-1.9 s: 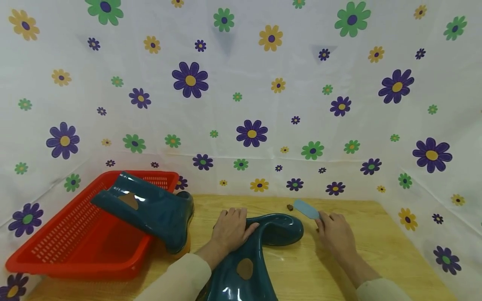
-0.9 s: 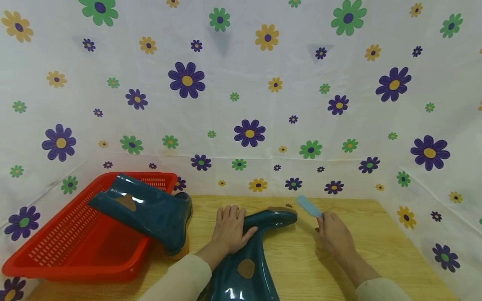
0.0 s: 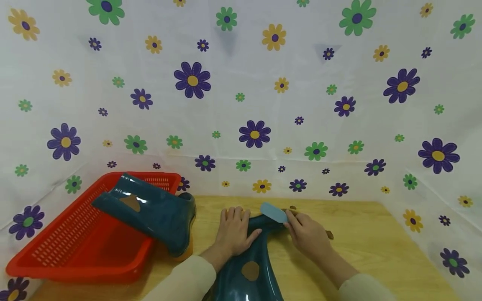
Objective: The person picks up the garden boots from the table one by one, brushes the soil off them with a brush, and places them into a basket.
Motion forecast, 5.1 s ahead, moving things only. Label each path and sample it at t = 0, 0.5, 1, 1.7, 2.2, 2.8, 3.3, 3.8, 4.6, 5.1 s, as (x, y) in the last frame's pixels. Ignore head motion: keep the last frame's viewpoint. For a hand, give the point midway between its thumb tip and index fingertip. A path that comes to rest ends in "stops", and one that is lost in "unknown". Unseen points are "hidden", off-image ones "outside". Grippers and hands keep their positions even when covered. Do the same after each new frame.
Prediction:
light blue brush: (276, 214) (292, 209) (269, 213) (279, 210) (277, 210) (276, 210) (276, 211) (282, 204) (283, 212) (279, 211)
right hand: (276, 213) (289, 209) (271, 211) (277, 210) (277, 209) (274, 210) (275, 211) (281, 206) stops

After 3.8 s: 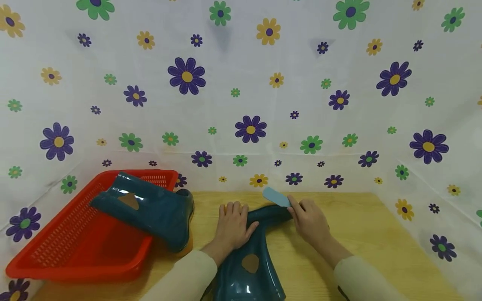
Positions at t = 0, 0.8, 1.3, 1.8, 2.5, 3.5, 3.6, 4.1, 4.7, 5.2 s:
light blue brush: (279, 198) (280, 206) (276, 205) (275, 206) (277, 205) (288, 204) (292, 204) (287, 201) (294, 201) (299, 202)
right hand: (278, 200) (279, 203) (276, 202) (275, 202) (277, 203) (288, 202) (290, 202) (288, 200) (295, 201) (299, 203)

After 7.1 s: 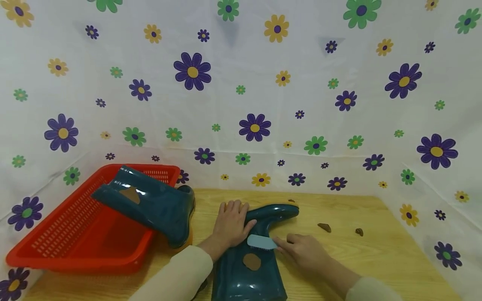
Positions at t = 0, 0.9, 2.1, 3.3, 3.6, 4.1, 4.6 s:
light blue brush: (264, 242) (259, 256) (256, 247) (258, 270) (257, 252) (259, 267) (259, 260)
right hand: (265, 239) (260, 250) (258, 242) (261, 258) (259, 250) (262, 257) (261, 252)

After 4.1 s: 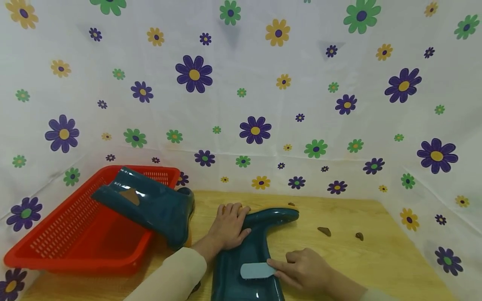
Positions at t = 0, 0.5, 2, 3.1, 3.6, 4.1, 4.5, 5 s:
light blue brush: (259, 270) (259, 263) (297, 204) (291, 215) (313, 208) (311, 210) (308, 210) (314, 208)
right hand: (262, 260) (261, 256) (293, 208) (291, 216) (309, 209) (309, 210) (305, 212) (311, 212)

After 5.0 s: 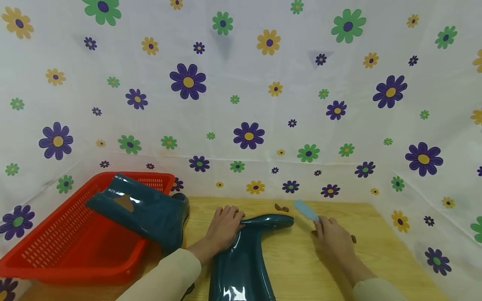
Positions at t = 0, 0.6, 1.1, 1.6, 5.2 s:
dark teal rubber boot: (243, 253) (240, 232) (222, 201) (176, 166) hidden
light blue brush: (308, 212) (315, 210) (318, 208) stops
left hand: (237, 216) (234, 194) (209, 171) (154, 141) unknown
right hand: (305, 215) (310, 215) (314, 215) stops

